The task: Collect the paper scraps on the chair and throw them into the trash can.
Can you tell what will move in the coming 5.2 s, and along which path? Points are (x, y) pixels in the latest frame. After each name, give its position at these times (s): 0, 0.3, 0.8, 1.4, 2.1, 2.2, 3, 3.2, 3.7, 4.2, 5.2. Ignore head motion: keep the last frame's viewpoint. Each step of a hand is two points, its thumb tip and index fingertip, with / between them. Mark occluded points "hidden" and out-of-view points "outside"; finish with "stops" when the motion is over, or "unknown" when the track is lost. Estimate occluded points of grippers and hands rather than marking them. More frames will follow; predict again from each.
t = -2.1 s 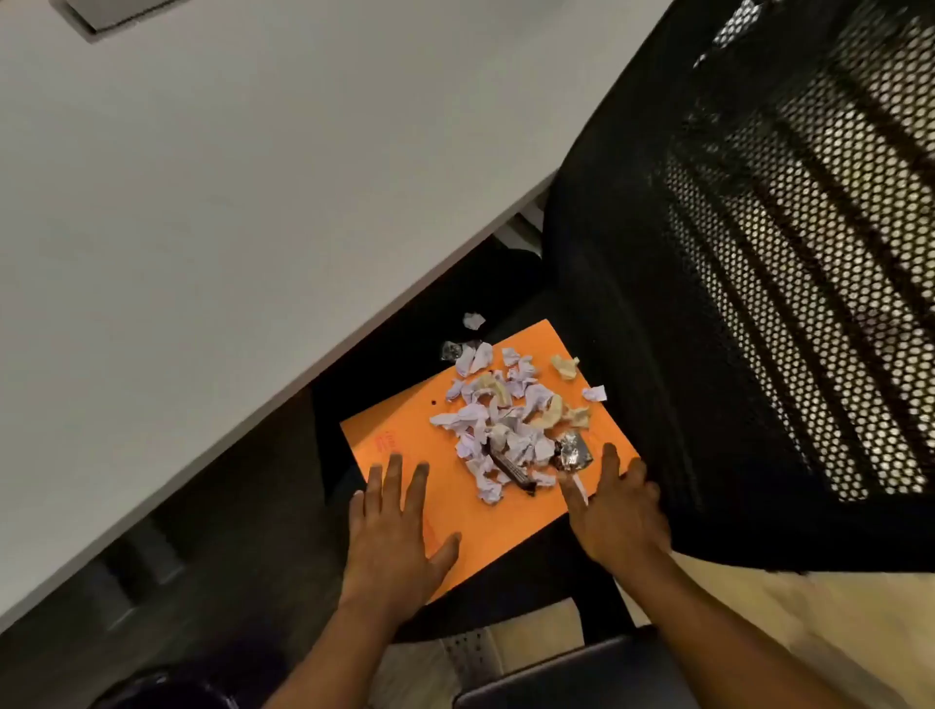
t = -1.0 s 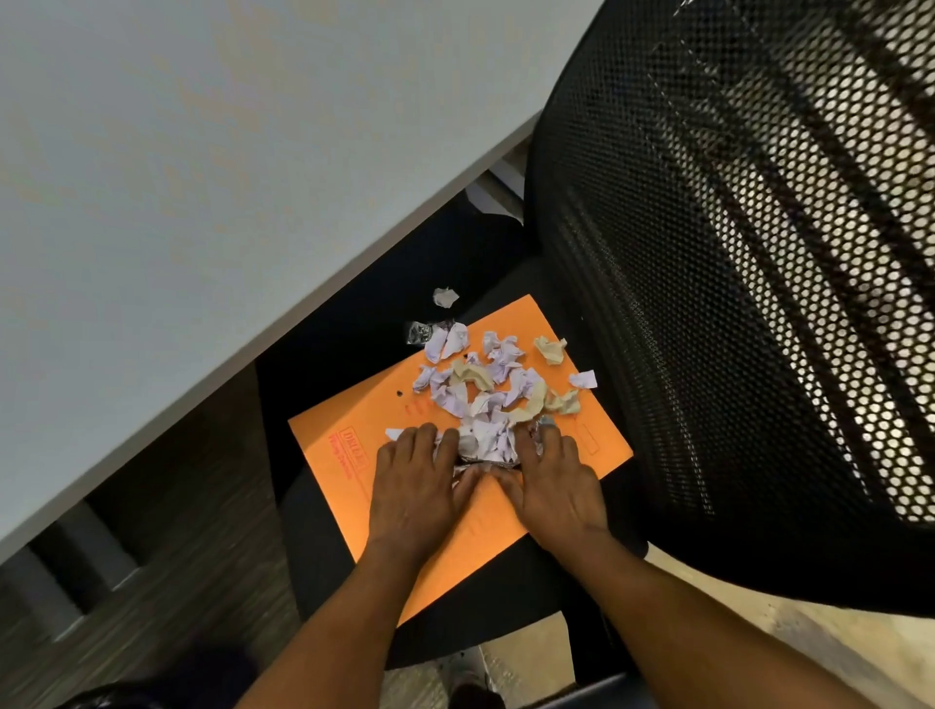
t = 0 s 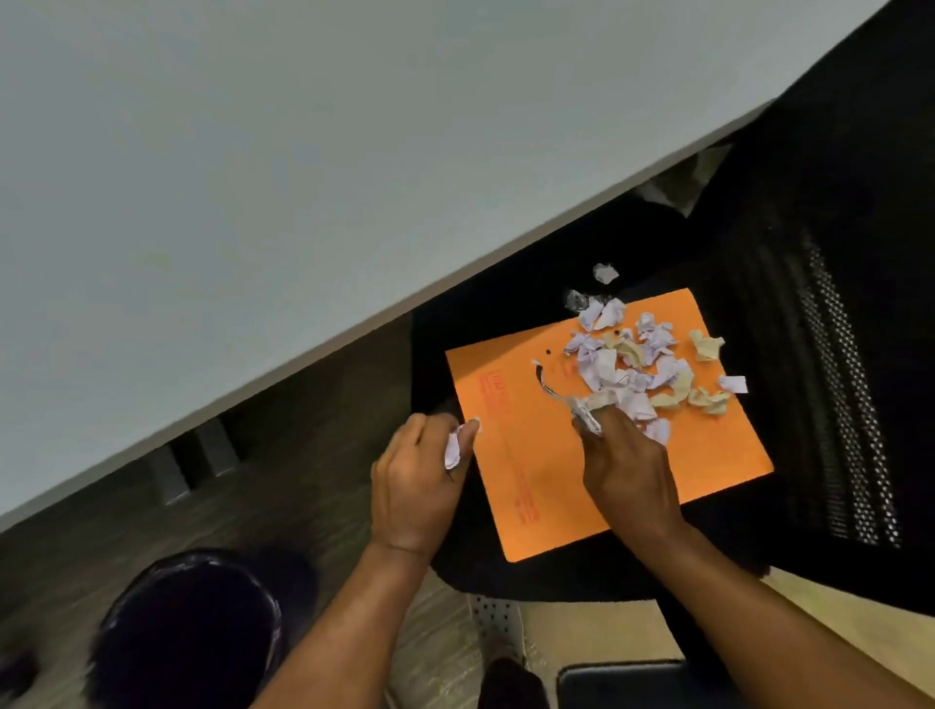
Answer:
handful of crumpled paper scraps: (451, 449) (266, 559) outside (128, 698) hidden hidden hidden hidden hidden hidden hidden
handful of paper scraps and wrappers: (584, 417) (339, 482) (111, 653) (155, 673) hidden hidden hidden hidden hidden hidden hidden
handful of crumpled paper scraps: (602, 365) (602, 365) (602, 365) (602, 365) (602, 365) (602, 365) (602, 365) (602, 365) (603, 380) (580, 422) (189, 576)
handful of white and yellow paper scraps: (672, 384) (672, 384) (672, 384) (672, 384) (672, 384) (672, 384) (672, 384) (672, 384) (651, 402) (614, 418) (230, 528)
left hand: (472, 423)/(451, 433) (272, 533)/(268, 545) outside outside/(107, 704) (142, 693)/(134, 658) (152, 674)/(149, 634) (482, 479)/(459, 421) (559, 456)/(531, 394) (640, 436)/(622, 371) (582, 427)/(568, 417) (182, 567)/(181, 596)
right hand: (589, 424)/(592, 429) (337, 495)/(360, 485) (96, 673)/(142, 649) (150, 696)/(173, 634) (153, 672)/(179, 605) (165, 652)/(192, 585) (570, 427)/(599, 388) (655, 394)/(703, 364) (638, 390)/(653, 365) (622, 404)/(638, 416) (228, 494)/(260, 510)

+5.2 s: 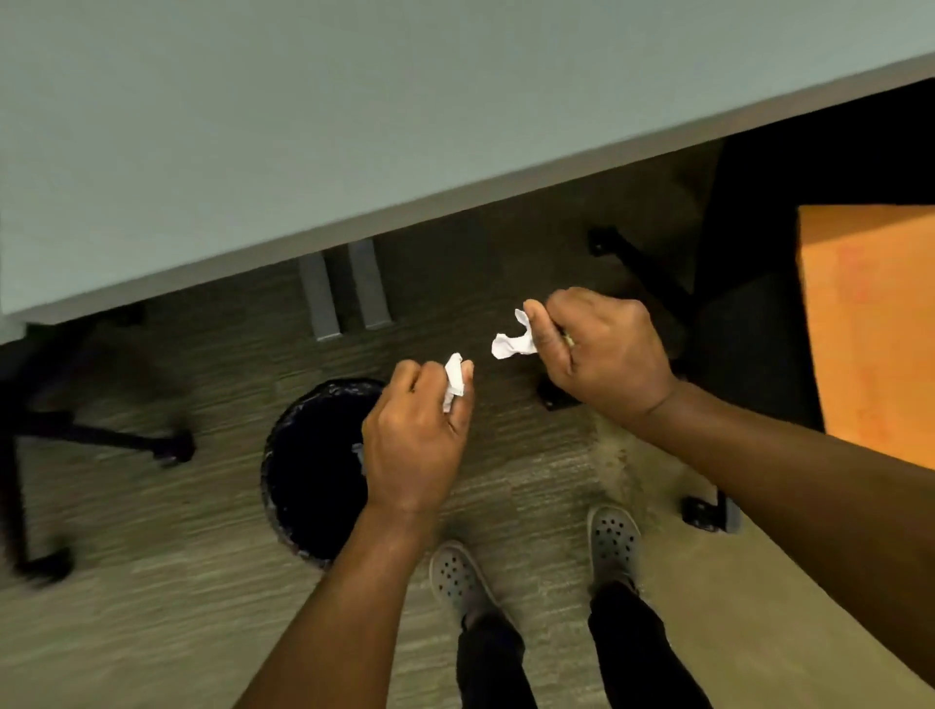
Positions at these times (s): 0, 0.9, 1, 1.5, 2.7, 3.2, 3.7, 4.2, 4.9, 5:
handful of crumpled paper scraps: (453, 380) (304, 480) (304, 480) hidden hidden hidden hidden hidden hidden hidden
handful of white and yellow paper scraps: (516, 339) (326, 479) (326, 479) hidden hidden hidden hidden hidden hidden hidden
paper scraps with clear wrapper: outside outside outside outside outside outside (915, 205) (755, 249) (294, 515) (276, 529)
wad of paper scraps: outside outside outside outside outside outside outside (887, 276) (347, 464) (319, 487)
left hand: (458, 366)/(441, 398) (328, 512)/(293, 482) (330, 510)/(297, 481) (373, 471)/(333, 428) outside outside outside (788, 216)/(774, 258) (287, 486)/(303, 519) (266, 502)/(285, 531)
right hand: (537, 295)/(556, 328) (319, 496)/(329, 452) (320, 493)/(333, 447) (370, 463)/(386, 410) outside outside outside (858, 248)/(859, 267) (325, 448)/(349, 450) (296, 474)/(323, 475)

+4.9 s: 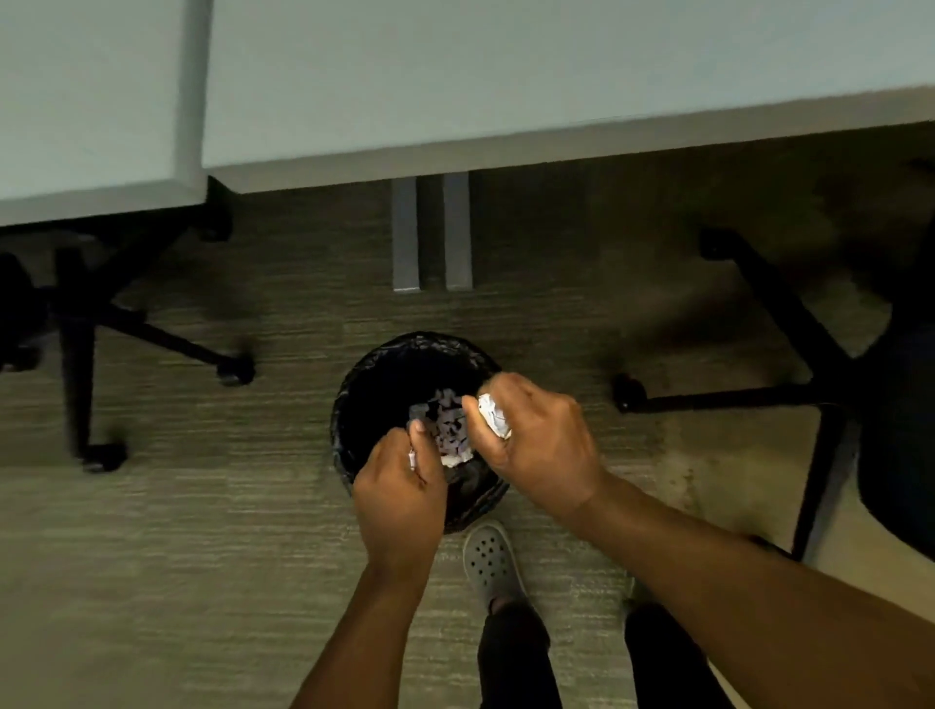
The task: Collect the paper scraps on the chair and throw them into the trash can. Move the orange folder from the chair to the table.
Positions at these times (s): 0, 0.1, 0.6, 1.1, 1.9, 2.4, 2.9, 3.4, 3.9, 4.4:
paper scraps with clear wrapper: (412, 458) (383, 468) (375, 455) (400, 437) hidden hidden hidden hidden hidden hidden
wad of paper scraps: (494, 417) (450, 435) (403, 439) (422, 439) hidden hidden hidden hidden hidden hidden
left hand: (412, 426)/(418, 464) (380, 437)/(392, 472) (373, 437)/(382, 434) (407, 477)/(387, 447) (529, 407)/(507, 373) (896, 344)/(819, 291) outside outside outside outside
right hand: (473, 394)/(490, 403) (429, 415)/(449, 423) (383, 435)/(400, 421) (414, 465)/(425, 421) (573, 400)/(594, 349) (930, 314)/(932, 278) outside outside outside outside

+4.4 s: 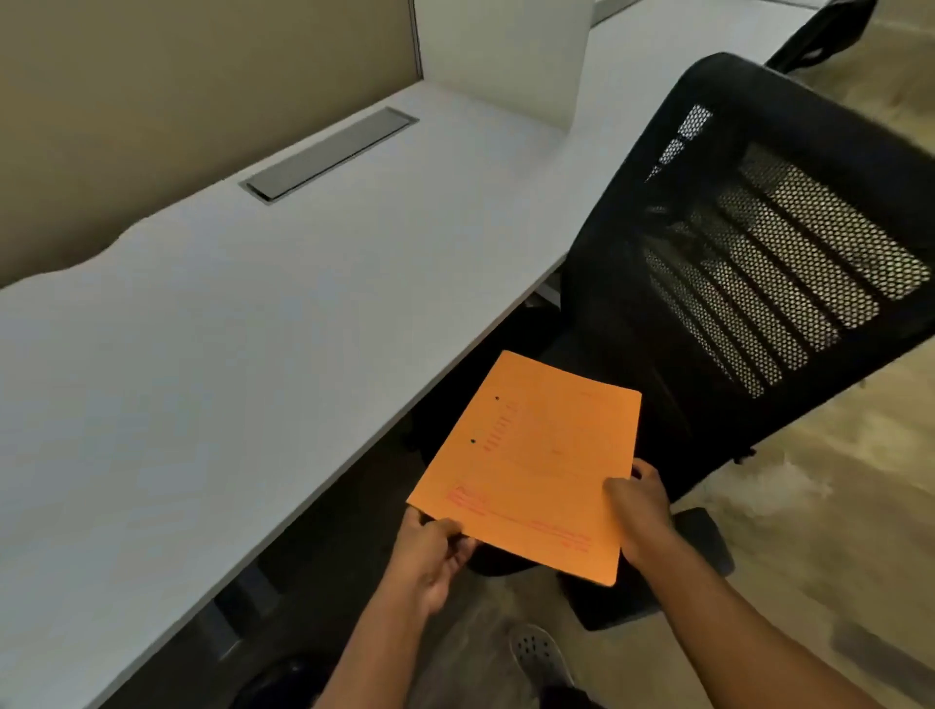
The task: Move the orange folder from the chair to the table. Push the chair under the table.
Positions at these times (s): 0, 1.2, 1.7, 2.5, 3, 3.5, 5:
orange folder: (538, 460) (231, 378) (218, 276) (211, 241) stops
left hand: (459, 528)/(448, 498) (200, 519)/(183, 485) (180, 368)/(183, 362) (192, 299)/(185, 294) (198, 301)/(177, 300) (183, 349)/(175, 344) (650, 437)/(592, 371)
right hand: (601, 480)/(627, 458) (316, 424)/(311, 365) (272, 264)/(270, 230) (274, 226)/(275, 209) (265, 262)/(281, 233) (272, 313)/(287, 281) (712, 389)/(754, 300)

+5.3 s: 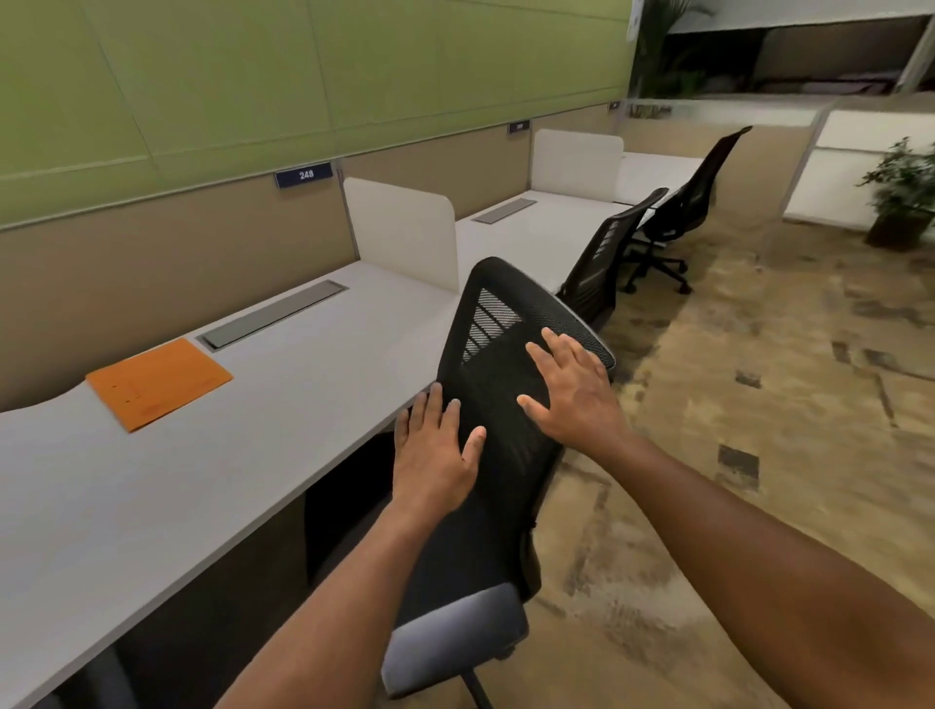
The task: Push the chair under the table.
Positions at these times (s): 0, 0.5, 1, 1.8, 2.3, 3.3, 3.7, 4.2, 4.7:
black mesh office chair: (489, 475) (489, 475) (476, 454) (448, 506) (444, 540) (449, 570) (422, 552) (377, 539) (345, 526)
left hand: (477, 425)/(453, 394) (570, 348)/(540, 322) (592, 318)/(544, 291) (609, 356)/(581, 364) (616, 464)/(581, 458) (575, 523)/(465, 513) (451, 498)/(382, 480) (326, 467)/(277, 447) (278, 413)/(239, 425)
right hand: (520, 396)/(534, 342) (581, 318)/(594, 280) (565, 284)/(568, 259) (556, 314)/(530, 317) (622, 374)/(579, 372) (631, 412)/(573, 376) (557, 386)/(517, 346) (465, 357)/(437, 325) (395, 342)/(380, 323)

